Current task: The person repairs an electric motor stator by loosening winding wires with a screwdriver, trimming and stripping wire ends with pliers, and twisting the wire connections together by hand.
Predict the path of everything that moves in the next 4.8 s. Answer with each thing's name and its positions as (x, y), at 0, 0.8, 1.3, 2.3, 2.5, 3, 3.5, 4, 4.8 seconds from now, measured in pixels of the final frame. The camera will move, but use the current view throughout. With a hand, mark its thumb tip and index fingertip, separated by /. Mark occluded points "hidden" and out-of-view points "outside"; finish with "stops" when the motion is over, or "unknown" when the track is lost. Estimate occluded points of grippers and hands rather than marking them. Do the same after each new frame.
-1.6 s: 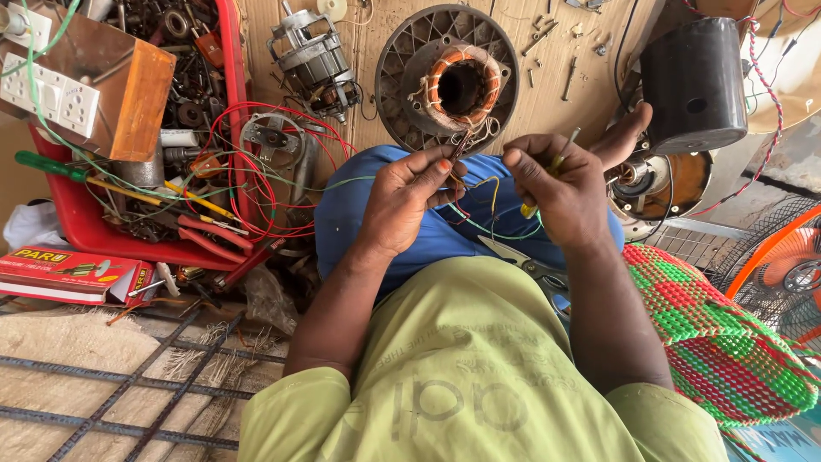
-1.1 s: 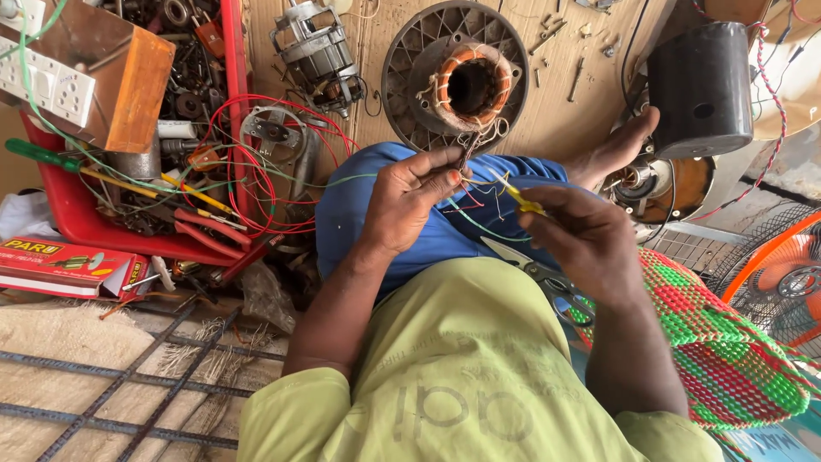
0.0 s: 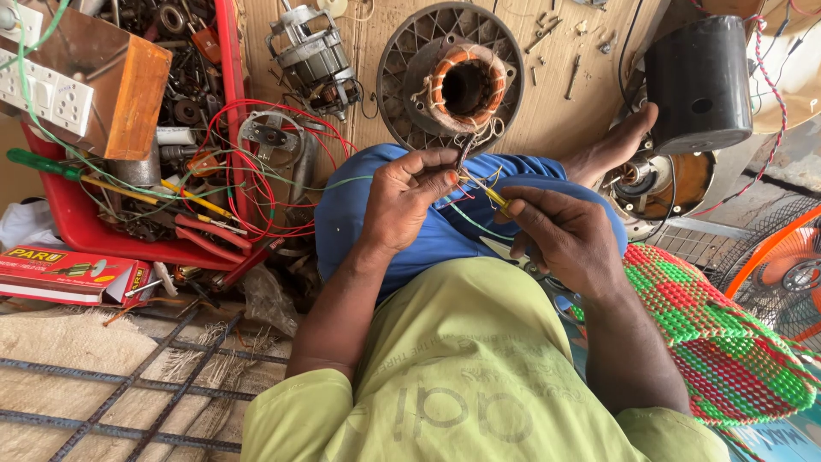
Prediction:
yellow-handled screwdriver: (495, 198) (490, 192) (488, 190) (500, 186) (506, 188) (514, 192) (529, 171) (498, 171) (502, 169)
right hand: (517, 204)/(502, 194) (507, 202)/(495, 194) (499, 209)/(492, 191) (468, 196)/(476, 184) (469, 202)/(471, 195) (474, 207)/(470, 198) (494, 175)/(491, 164) (463, 174)/(462, 165) (465, 173)/(470, 162)

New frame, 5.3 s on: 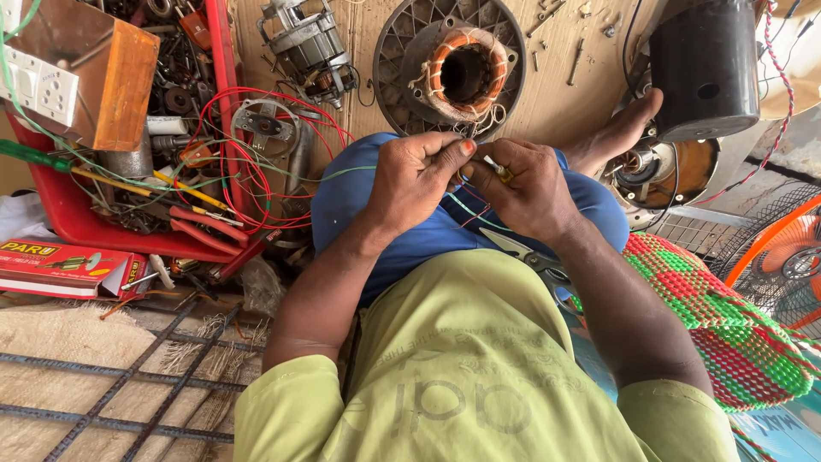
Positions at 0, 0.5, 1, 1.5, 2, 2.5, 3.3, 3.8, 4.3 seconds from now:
yellow-handled screwdriver: (503, 173) (505, 167) (509, 162) (523, 165) (535, 164) (546, 168) (490, 157) (490, 153) (494, 160)
bunch of stator lead wires: (467, 157) (467, 165) (470, 163) (472, 158) (470, 157) (460, 145) (448, 154) stops
left hand: (472, 146)/(475, 148) (466, 146)/(476, 151) (459, 144)/(472, 148) (460, 150)/(468, 152) (453, 159)/(460, 158) (448, 168)/(450, 161) (447, 173)/(448, 164) (448, 167)/(444, 159) (443, 181)/(449, 166)
right hand: (468, 172)/(474, 158) (470, 171)/(470, 167) (477, 161)/(469, 164) (489, 163)/(483, 158) (504, 160)/(498, 158) (506, 159)/(501, 150) (451, 155)/(447, 157) (450, 151)/(448, 156) (458, 155)/(451, 149)

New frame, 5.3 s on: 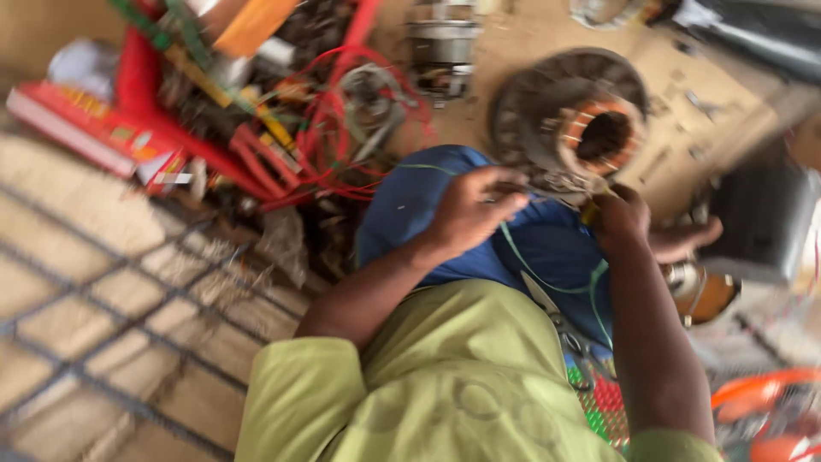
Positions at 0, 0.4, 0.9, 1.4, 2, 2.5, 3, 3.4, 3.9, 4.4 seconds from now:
yellow-handled screwdriver: (591, 210) hidden hidden hidden (376, 213) hidden hidden hidden hidden hidden
red-handled pliers: (259, 154) (259, 154) (129, 185) (55, 448) (429, 261) (664, 180) (585, 182) (499, 203) (487, 203) (482, 205)
bunch of stator lead wires: (545, 195) (608, 228) (608, 228) (608, 228) (608, 228) (608, 228) (431, 138) (427, 143) (433, 147) (434, 145)
left hand: (525, 199)/(528, 182) (437, 116)/(436, 106) (188, 182)/(174, 180) (177, 291)/(162, 284) (444, 351)/(439, 324) (431, 168)/(411, 143) (428, 156)/(424, 140) (420, 166)/(427, 155) (423, 173)/(430, 160) (422, 172)/(433, 168)
right hand: (600, 196)/(607, 183) (681, 267)/(672, 257) (584, 177)/(579, 169) (467, 182)/(463, 170) (408, 279)/(396, 255) (604, 224)/(603, 185) (549, 254)/(549, 240) (505, 268)/(501, 253) (505, 269)/(499, 263) (511, 272)/(495, 259)

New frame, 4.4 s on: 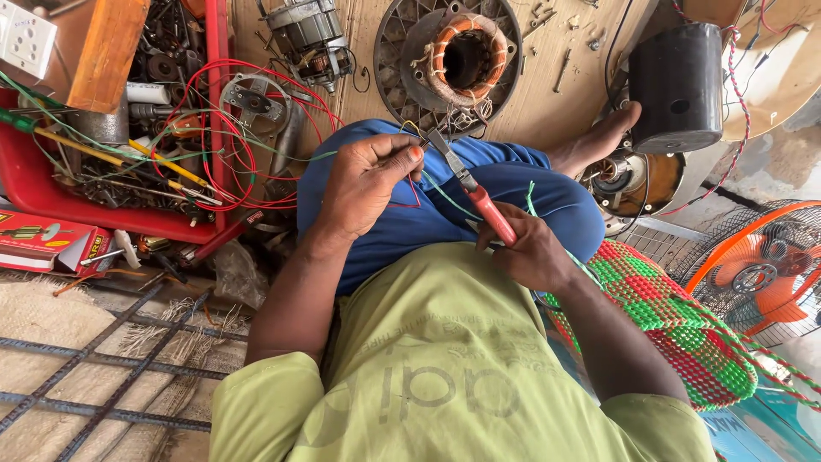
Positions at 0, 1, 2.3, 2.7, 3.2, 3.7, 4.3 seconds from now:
red-handled pliers: (473, 190) (467, 192) (458, 191) (465, 193) (511, 224) (522, 211) (504, 194)
bunch of stator lead wires: (422, 139) (415, 139) (417, 141) (417, 137) (431, 134) (455, 129) (445, 141)
left hand: (416, 153)/(427, 151) (403, 147)/(412, 146) (406, 155)/(405, 154) (403, 151)/(403, 147) (413, 144)/(415, 136) (456, 131)/(457, 121) (441, 151)/(444, 145)
right hand: (499, 259)/(484, 246) (496, 256)/(484, 248) (492, 253)/(483, 252) (507, 257)/(485, 248) (542, 286)/(522, 260) (550, 281)/(527, 241) (534, 264)/(514, 230)

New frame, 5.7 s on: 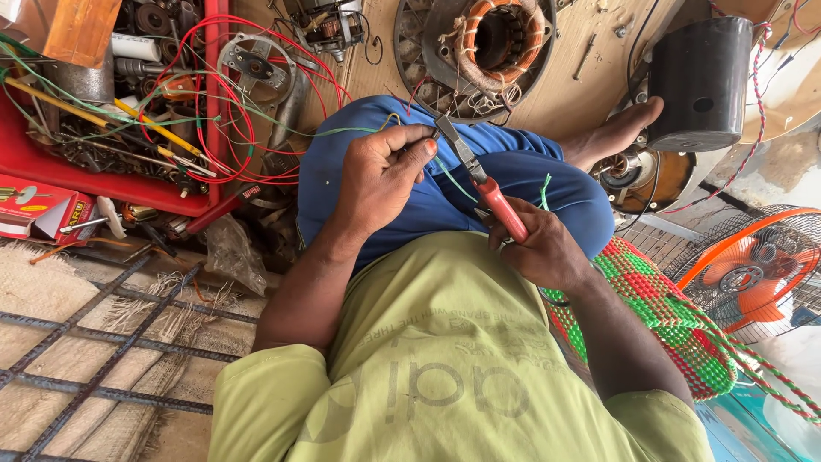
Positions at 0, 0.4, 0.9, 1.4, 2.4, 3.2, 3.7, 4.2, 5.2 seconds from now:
red-handled pliers: (482, 181) (483, 182) (481, 182) (474, 184) (468, 174) (468, 181) (534, 212) (568, 243) (542, 227)
bunch of stator lead wires: (435, 132) (434, 136) (431, 139) (428, 132) (424, 124) (426, 128) (426, 144) (448, 145) (434, 142)
left hand: (434, 146)/(438, 136) (432, 150)/(435, 142) (428, 153)/(433, 146) (425, 149)/(427, 143) (421, 142)/(423, 134) (423, 144)/(424, 139) (422, 160)/(426, 152) (435, 155)/(456, 158) (426, 155)/(440, 155)
right hand: (504, 252)/(492, 237) (498, 242)/(497, 242) (498, 236)/(486, 226) (504, 244)/(496, 239) (488, 235)/(484, 231) (497, 236)/(489, 236) (568, 271)/(555, 239) (600, 292)/(587, 254) (539, 232)/(542, 229)

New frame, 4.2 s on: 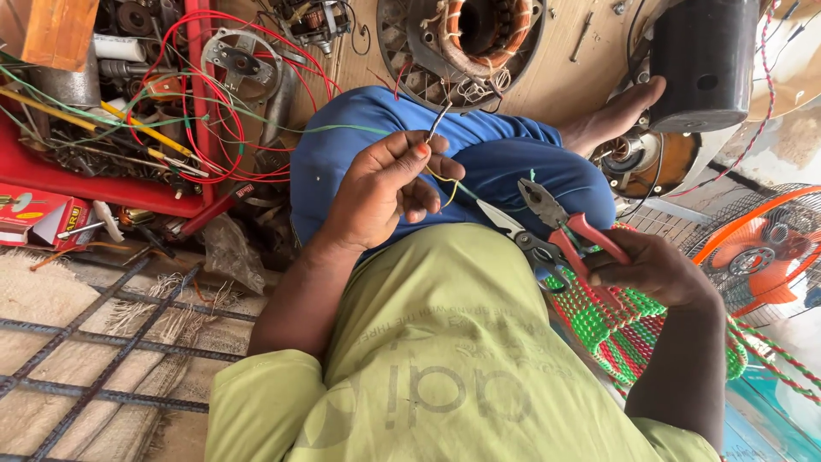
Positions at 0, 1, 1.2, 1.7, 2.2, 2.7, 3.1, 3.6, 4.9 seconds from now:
red-handled pliers: (564, 231) (535, 216) (533, 235) (540, 244) stops
bunch of stator lead wires: (431, 136) (417, 134) (416, 133) (446, 142) (452, 144) (449, 142) (451, 137) (442, 122) (451, 105)
left hand: (419, 146)/(440, 148) (409, 147)/(424, 146) (408, 149)/(424, 146) (439, 158)/(456, 151) (438, 159)/(456, 152) (427, 100)/(408, 71) (433, 82)/(420, 63) (431, 127)/(425, 106) (413, 112)/(406, 86)
right hand: (598, 280)/(583, 241) (532, 221)/(535, 218) (529, 238)/(532, 236) (537, 203)/(546, 187) (464, 188)/(469, 176) (455, 192)/(457, 180) (469, 187)/(469, 173) (429, 182)/(425, 173) (487, 116)/(503, 117)

